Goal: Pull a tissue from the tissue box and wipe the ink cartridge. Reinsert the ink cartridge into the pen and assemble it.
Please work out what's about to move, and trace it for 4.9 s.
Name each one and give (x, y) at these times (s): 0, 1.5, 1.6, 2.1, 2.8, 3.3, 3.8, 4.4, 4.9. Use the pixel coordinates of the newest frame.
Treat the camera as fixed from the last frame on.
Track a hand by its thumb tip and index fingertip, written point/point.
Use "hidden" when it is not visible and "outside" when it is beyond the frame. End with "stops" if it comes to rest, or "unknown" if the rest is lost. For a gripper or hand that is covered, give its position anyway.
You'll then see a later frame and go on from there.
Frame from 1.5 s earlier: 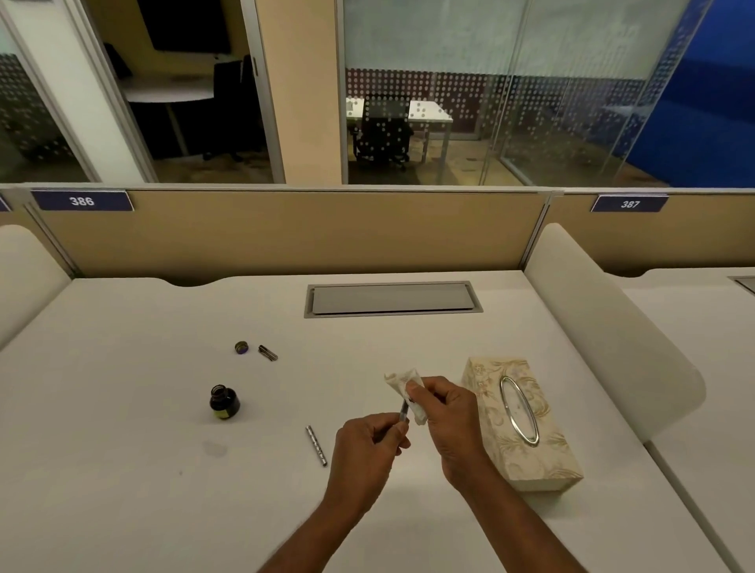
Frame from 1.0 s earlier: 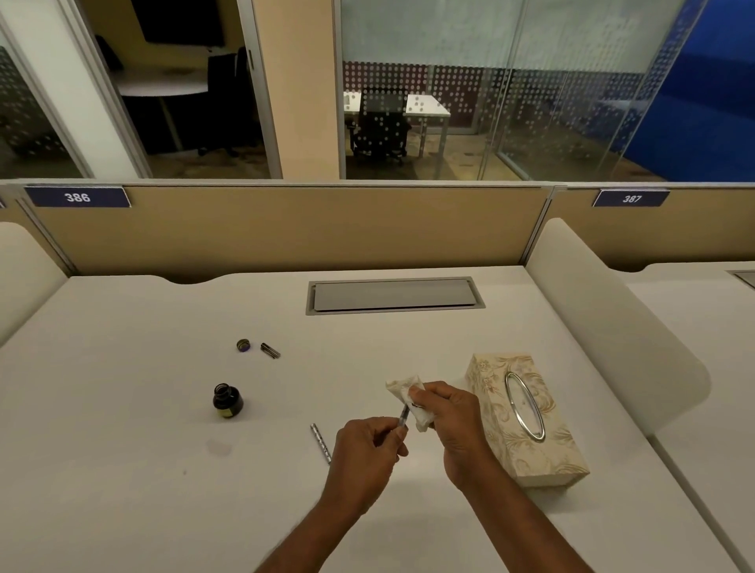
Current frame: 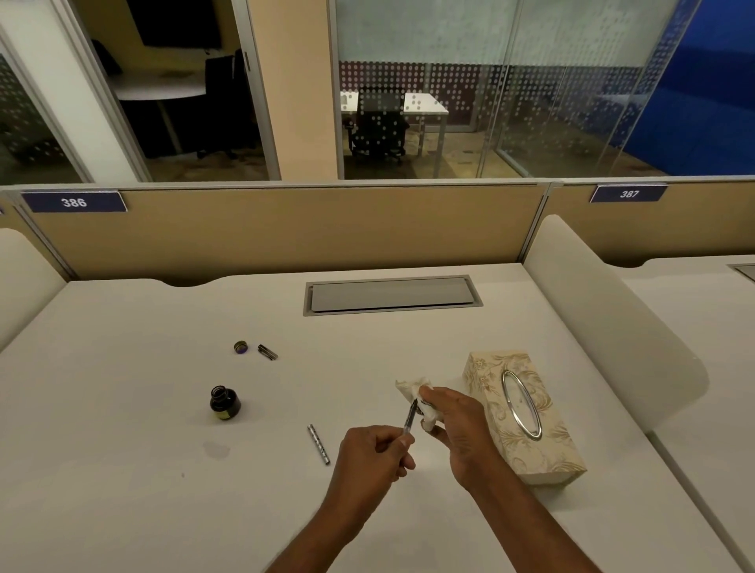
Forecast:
crumpled white tissue: (419, 397) (425, 393) (426, 395) (424, 391) (360, 443) (333, 450) (293, 465) (271, 467) (258, 460)
pen nib section with red-tipped ink cartridge: (406, 432) (421, 438) (421, 439) (379, 429) (342, 395) (324, 402) (286, 410) (268, 410) (258, 405)
left hand: (407, 433)/(417, 438) (423, 438)/(437, 444) (424, 438)/(437, 445) (379, 430)/(390, 427) (345, 397)/(360, 386) (332, 399)/(346, 391) (292, 410)/(299, 400) (271, 410)/(280, 404) (261, 406)/(271, 397)
right hand: (419, 392)/(419, 399) (427, 402)/(422, 402) (427, 403)/(423, 403) (425, 398)/(423, 402) (362, 446)/(372, 446) (329, 456)/(339, 466) (320, 458)/(317, 465) (317, 451)/(324, 453) (315, 450)/(315, 454)

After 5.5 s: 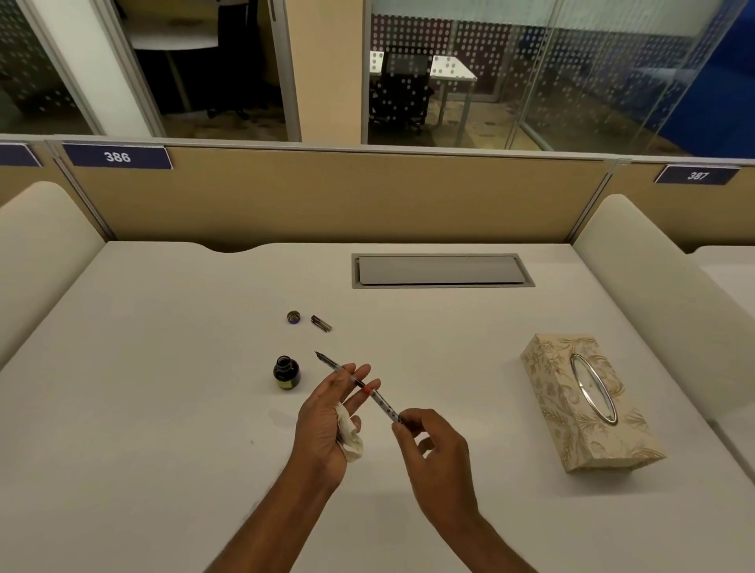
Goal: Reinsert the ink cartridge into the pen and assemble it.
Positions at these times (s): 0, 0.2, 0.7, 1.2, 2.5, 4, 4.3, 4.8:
crumpled white tissue: (349, 435) (367, 449) (405, 467) (438, 496) (357, 482) (381, 495) stops
pen nib section with red-tipped ink cartridge: (347, 375) (369, 381) (413, 401) (444, 424) (367, 411) (396, 421) stops
silver pen barrel: (389, 410) (395, 409) (436, 421) (477, 440) (394, 432) (427, 444) stops
left hand: (351, 374)/(357, 368) (371, 384)/(381, 377) (404, 389)/(413, 379) (432, 421)/(436, 404) (356, 408)/(368, 389) (383, 417)/(394, 400) (384, 418)/(394, 401) (387, 421)/(397, 407)
right hand: (398, 427)/(396, 423) (404, 422)/(401, 417) (448, 437)/(445, 431) (476, 446)/(483, 442) (397, 434)/(394, 435) (425, 440)/(421, 433) (423, 442)/(420, 432) (423, 442)/(416, 450)

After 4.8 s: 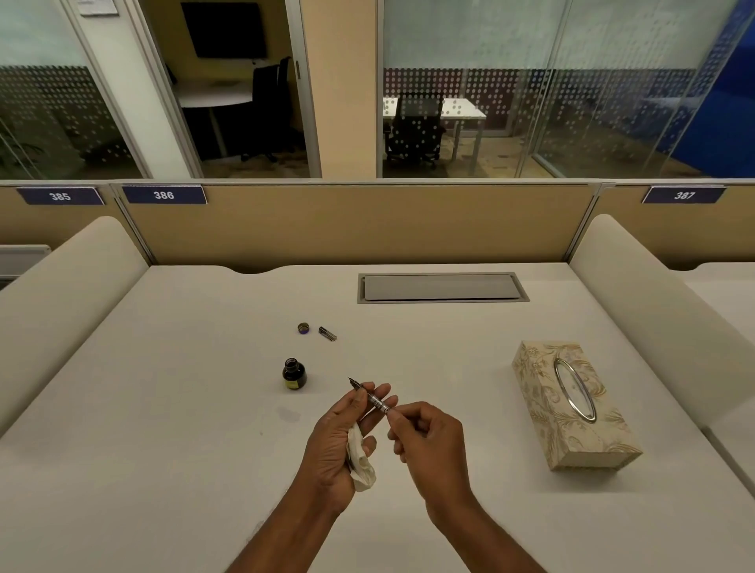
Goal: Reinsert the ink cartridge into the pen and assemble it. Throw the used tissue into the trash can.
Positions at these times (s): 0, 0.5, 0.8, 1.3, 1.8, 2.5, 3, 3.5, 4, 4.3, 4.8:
crumpled white tissue: (360, 461) (359, 467) (351, 469) (348, 467) (332, 468) (321, 468) (322, 468) (331, 470) (366, 480) (395, 525) outside
silver pen barrel: (392, 415) (389, 421) (383, 424) (378, 423) (381, 414) (374, 417) (374, 417) stops
left hand: (366, 397)/(376, 388) (367, 404)/(377, 395) (364, 405)/(375, 399) (359, 407)/(369, 403) (330, 415)/(340, 414) (319, 418)/(329, 416) (320, 419)/(330, 416) (328, 424)/(337, 420) (356, 438)/(368, 436) (374, 470)/(393, 466) outside
right hand: (395, 414)/(388, 418) (394, 423)/(387, 428) (386, 425)/(382, 427) (377, 426)/(376, 423) (378, 416)/(376, 414) (374, 416)/(373, 420) (372, 420)/(375, 422) (378, 419)/(384, 413) (366, 487)/(371, 471) (398, 536)/(397, 526) outside

